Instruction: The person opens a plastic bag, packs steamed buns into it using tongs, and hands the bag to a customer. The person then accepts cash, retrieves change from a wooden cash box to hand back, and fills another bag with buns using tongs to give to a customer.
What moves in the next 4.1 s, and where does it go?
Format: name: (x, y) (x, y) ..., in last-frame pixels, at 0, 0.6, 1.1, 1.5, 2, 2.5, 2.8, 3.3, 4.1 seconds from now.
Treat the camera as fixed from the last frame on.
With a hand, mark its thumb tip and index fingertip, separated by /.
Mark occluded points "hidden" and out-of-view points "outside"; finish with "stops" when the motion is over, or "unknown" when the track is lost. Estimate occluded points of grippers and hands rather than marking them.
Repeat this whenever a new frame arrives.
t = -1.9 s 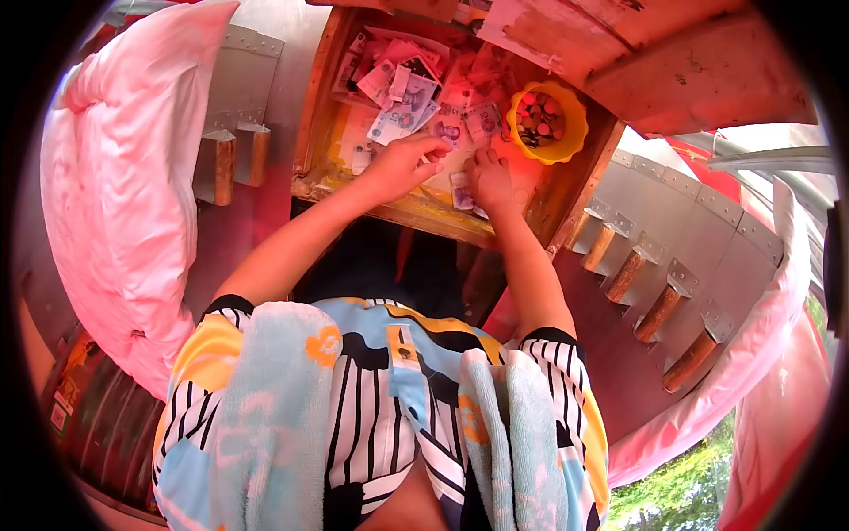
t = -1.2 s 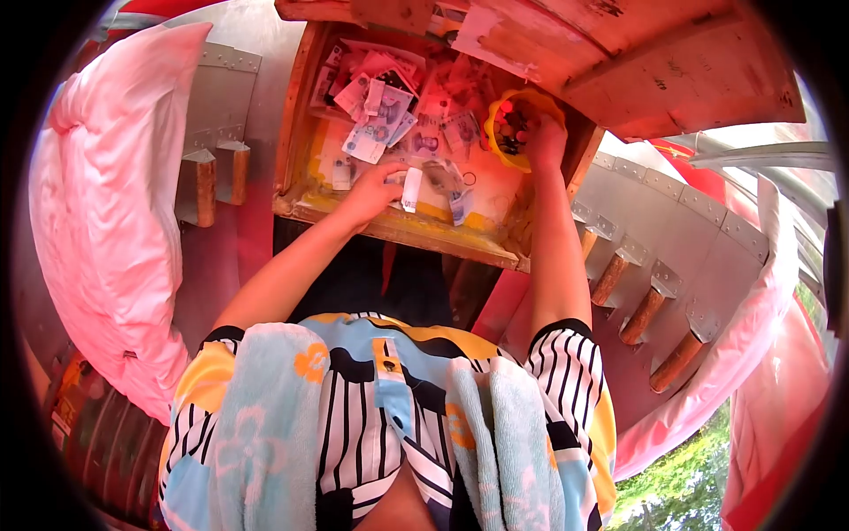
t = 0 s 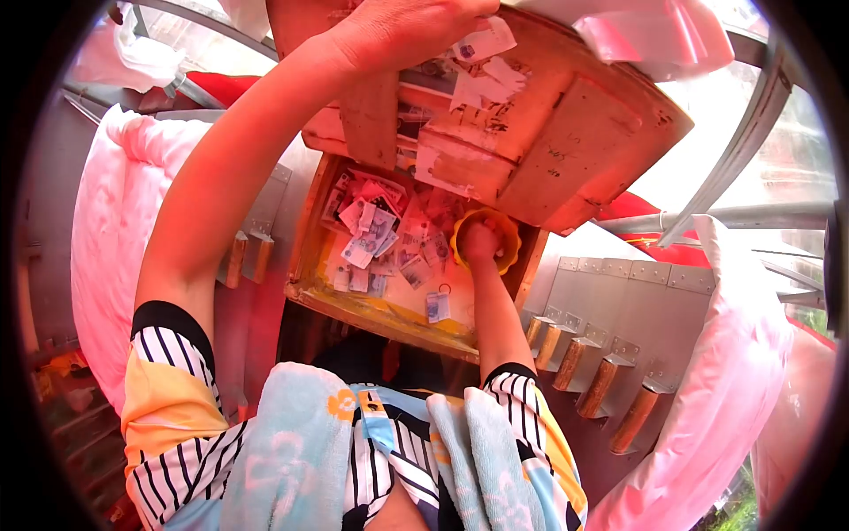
folded banknote: (483, 40) (483, 115) (454, 518) outside outside outside outside outside outside
wooden cash box lid: (504, 119) (473, 135) (417, 261) stops
left hand: (487, 25)/(477, 12) (478, 89)/(471, 83) (461, 517)/(453, 515) outside outside outside outside outside outside
right hand: (474, 233)/(477, 230) (507, 291)/(506, 294) outside outside outside outside outside outside outside

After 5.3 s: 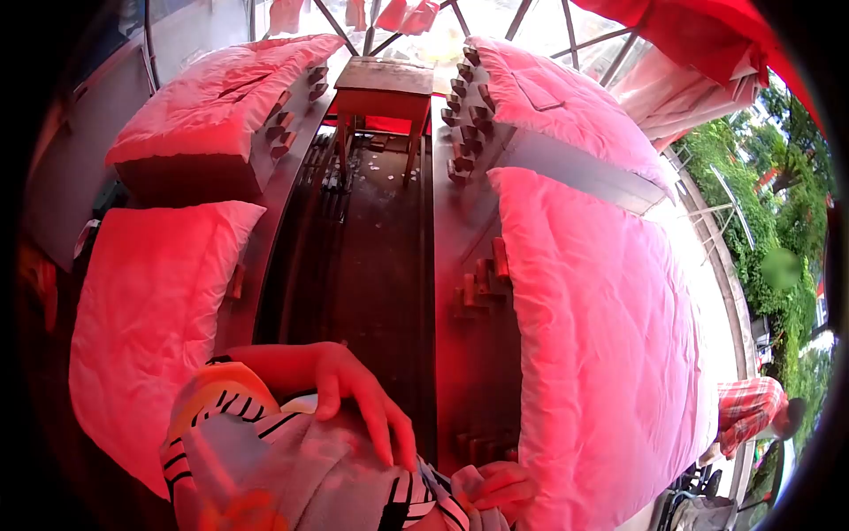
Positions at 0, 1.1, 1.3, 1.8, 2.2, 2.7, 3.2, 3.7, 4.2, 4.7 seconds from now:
clear plastic bag: hidden hidden hidden hidden (393, 5) (403, 6) (387, 17) (356, 27) (318, 76) (323, 93)
left hand: (326, 439)/(385, 477) (336, 69)/(336, 75) (350, 51)/(350, 56) (359, 32)/(360, 35) (404, 10)/(404, 6) (405, 5)/(404, 3) (394, 22)/(393, 20) (344, 30)/(342, 32) (318, 78)/(321, 82) (339, 92)/(331, 88)
right hand: (483, 522)/(477, 503) (386, 46)/(386, 49) (389, 37)/(386, 39) (395, 19)/(390, 24) (407, 20)/(396, 20) (413, 14)/(400, 17) (400, 12)/(388, 18) (358, 25)/(346, 27) (318, 72)/(319, 77) (301, 79)/(303, 80)

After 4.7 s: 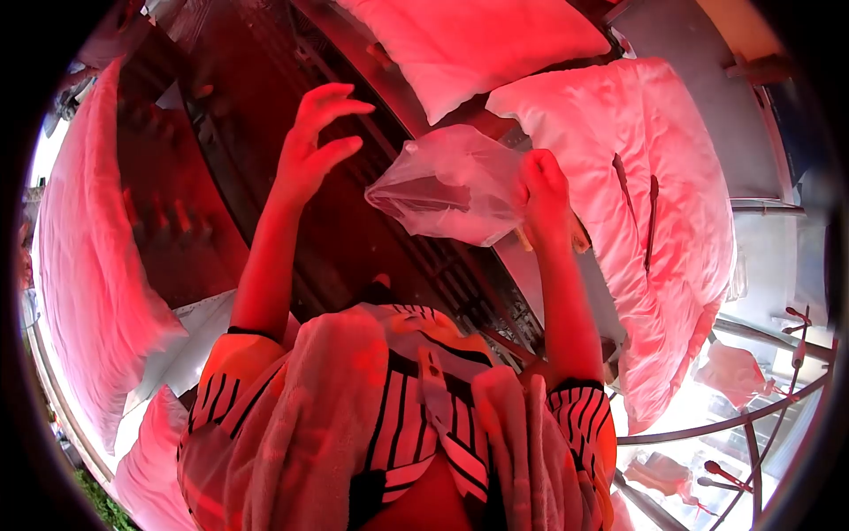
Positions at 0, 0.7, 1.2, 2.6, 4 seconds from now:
clear plastic bag: (448, 186) (444, 148) (444, 215) (766, 314) (725, 332)
metal tongs: (639, 212) (639, 212) (644, 207) (699, 279) (693, 365)
pair of twisted steamed buns: hidden hidden hidden (772, 316) (731, 372)
left hand: (368, 151)/(381, 133) (427, 205)/(433, 203) (451, 155)/(465, 148) (768, 306)/(771, 310) (723, 315)/(736, 321)
right hand: (519, 162)/(515, 167) (629, 214)/(635, 193) (646, 236)/(664, 219) (688, 294)/(698, 295) (682, 388)/(686, 391)

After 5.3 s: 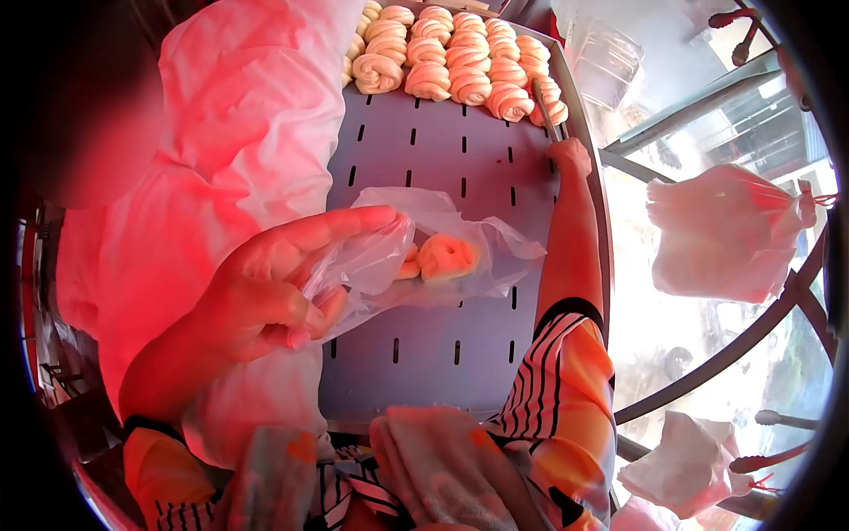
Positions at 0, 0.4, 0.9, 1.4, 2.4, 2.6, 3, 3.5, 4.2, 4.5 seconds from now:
clear plastic bag: (424, 259) (419, 262) (430, 291) (379, 249) (181, 472) hidden hidden (175, 514) (171, 517) outside
metal tongs: (547, 117) (560, 136) (595, 285) (447, 247) hidden hidden hidden (57, 362) (596, 243) hidden
white quilt: (252, 173) (252, 173) (252, 173) (252, 173) (252, 173) (252, 173) (252, 173) (396, 138) hidden hidden
pair of twisted steamed buns: (435, 259) (432, 263) (428, 285) (390, 264) (317, 302) hidden hidden hidden hidden hidden
pair of twisted steamed buns: (547, 102) (555, 108) (561, 258) (360, 231) (180, 383) outside hidden hidden hidden hidden
left hand: (312, 318)/(384, 221) (309, 290)/(368, 200) (337, 297)/(396, 180) (289, 226)/(312, 168) unknown
right hand: (553, 149)/(562, 152) (555, 171)/(572, 178) (580, 367)/(596, 351) (502, 290)/(529, 261) unknown

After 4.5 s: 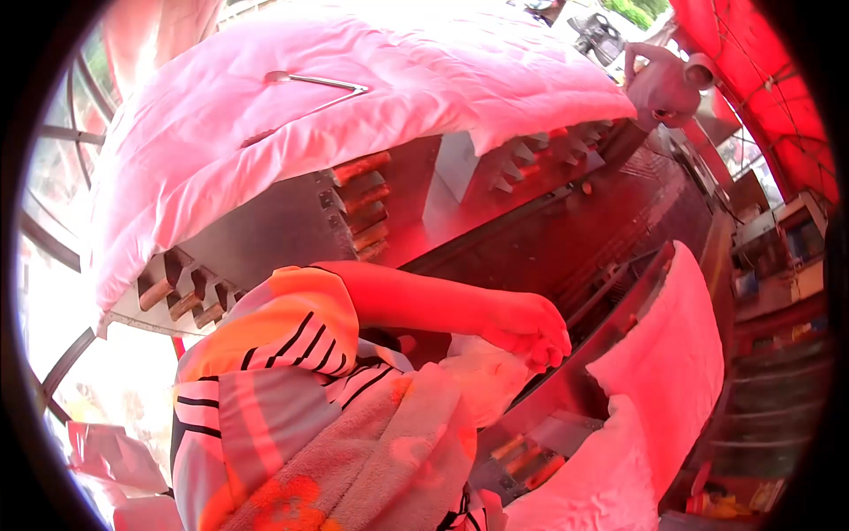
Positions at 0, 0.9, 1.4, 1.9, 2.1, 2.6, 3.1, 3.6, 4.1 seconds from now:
clear plastic bag: (484, 376) (133, 164) (106, 241) (115, 159) (214, 53) (330, 32) (333, 33) (332, 31) (330, 48)
metal tongs: (318, 96) (283, 95) (396, 71) (102, 84) outside outside (368, 24) (347, 35) (353, 18)
white quilt: (292, 119) (292, 119) (292, 119) (174, 117) (137, 201) stops
pair of twisted steamed buns: hidden (121, 159) (104, 233) (102, 157) (200, 51) (326, 28) (329, 28) (327, 28) (328, 43)
left hand: (562, 345)/(562, 351) (67, 148)/(79, 131) unknown
right hand: (541, 485)/(549, 494) (306, 118)/(309, 82) (405, 82)/(411, 69) (96, 102)/(102, 87) outside (357, 8)/(361, 5) (384, 30)/(382, 19) (366, 36)/(366, 31) (387, 8)/outside

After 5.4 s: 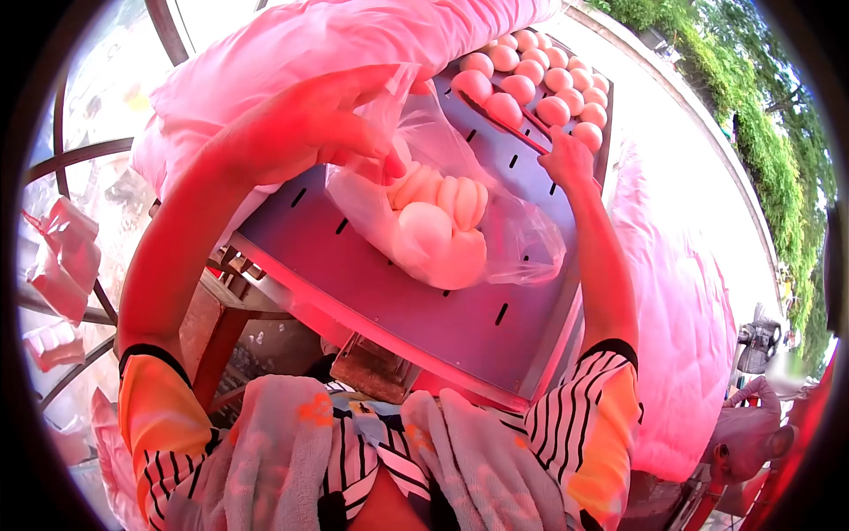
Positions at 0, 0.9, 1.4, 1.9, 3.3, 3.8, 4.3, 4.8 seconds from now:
clear plastic bag: (438, 212) (362, 252) (350, 246) (324, 224) (76, 255) (109, 199) (533, 418) (666, 518)
metal tongs: (515, 123) (384, 249) (545, 272) (256, 86) (681, 357) (498, 344) (509, 466) hidden
white quilt: (292, 66) (292, 66) (292, 66) (292, 66) (440, 79) (418, 182) stops
pair of round steamed buns: (487, 100) (405, 195) (387, 185) hidden hidden hidden hidden hidden
left hand: (391, 140)/(426, 92) (322, 152)/(375, 112) (315, 104)/(342, 105) (345, 40)/(389, 29) unknown
right hand: (547, 157)/(557, 143) (480, 304)/(511, 262) (539, 225)/(533, 226) outside/(283, 3) (616, 219)/(647, 199) (498, 358)/(560, 351) (519, 499)/(543, 494) outside

